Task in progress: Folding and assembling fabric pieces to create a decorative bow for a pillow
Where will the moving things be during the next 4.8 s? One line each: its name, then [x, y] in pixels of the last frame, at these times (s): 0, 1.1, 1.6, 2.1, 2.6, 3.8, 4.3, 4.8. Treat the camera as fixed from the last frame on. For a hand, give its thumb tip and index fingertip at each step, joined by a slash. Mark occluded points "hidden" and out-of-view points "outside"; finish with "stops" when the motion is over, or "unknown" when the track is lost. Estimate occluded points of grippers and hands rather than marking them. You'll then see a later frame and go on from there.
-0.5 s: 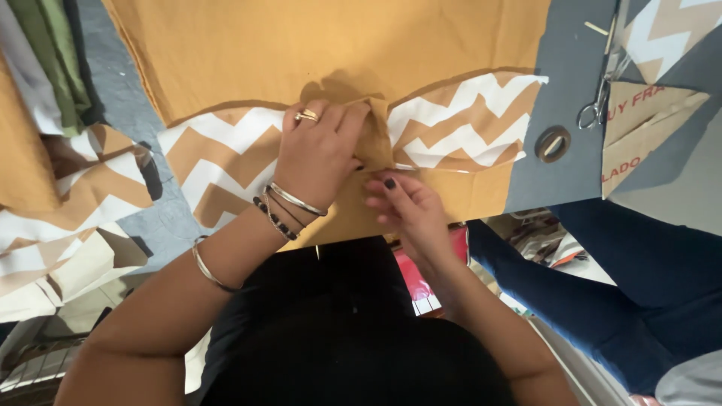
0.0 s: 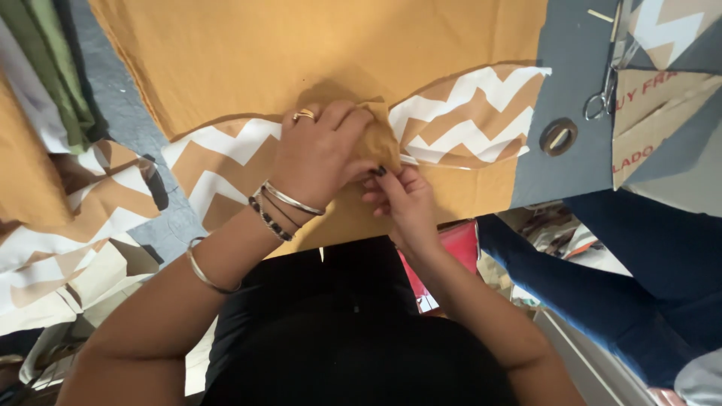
tan and white chevron fabric strip: [355, 152] [360, 154] [364, 152] [363, 148] [366, 142] [372, 159] [353, 173] [338, 143]
small mustard fabric band: [378, 141] [382, 146] [382, 151] [380, 141] [376, 133] [381, 157] [369, 162] [363, 149]
left hand: [368, 169]/[366, 117] [371, 127]/[377, 104] [392, 161]/[387, 127] [373, 142]/[376, 113] [395, 150]/[395, 126] [393, 193]/[401, 133] [185, 225]/[128, 209] [181, 154]/[163, 154]
right hand: [378, 169]/[379, 177] [372, 177]/[375, 158] [376, 173]/[369, 167] [368, 158]/[367, 164] [369, 151]/[367, 165] [454, 192]/[491, 149] [522, 214]/[573, 203] [325, 173]/[329, 125]

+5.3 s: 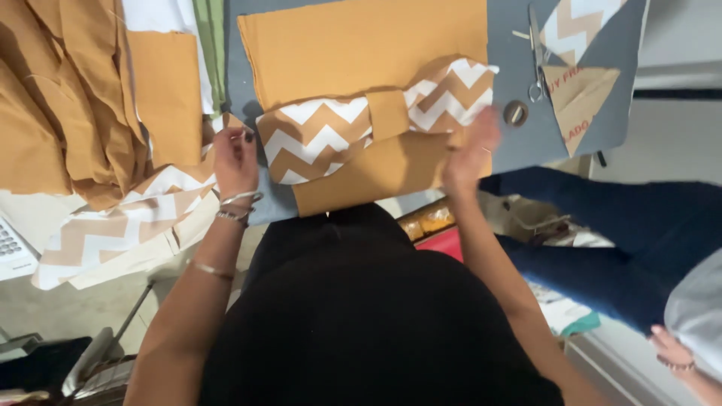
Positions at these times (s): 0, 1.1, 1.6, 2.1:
tan and white chevron fabric strip: [375, 118] [363, 120] [397, 109] [395, 108]
small mustard fabric band: [387, 114] [477, 81] hidden hidden
left hand: [246, 135]/[240, 130] [286, 143]/[257, 120] [348, 125]/[330, 105] [390, 106]/[388, 101]
right hand: [471, 140]/[486, 112] [510, 95]/[508, 82] [522, 129]/[533, 93] [463, 117]/[457, 109]

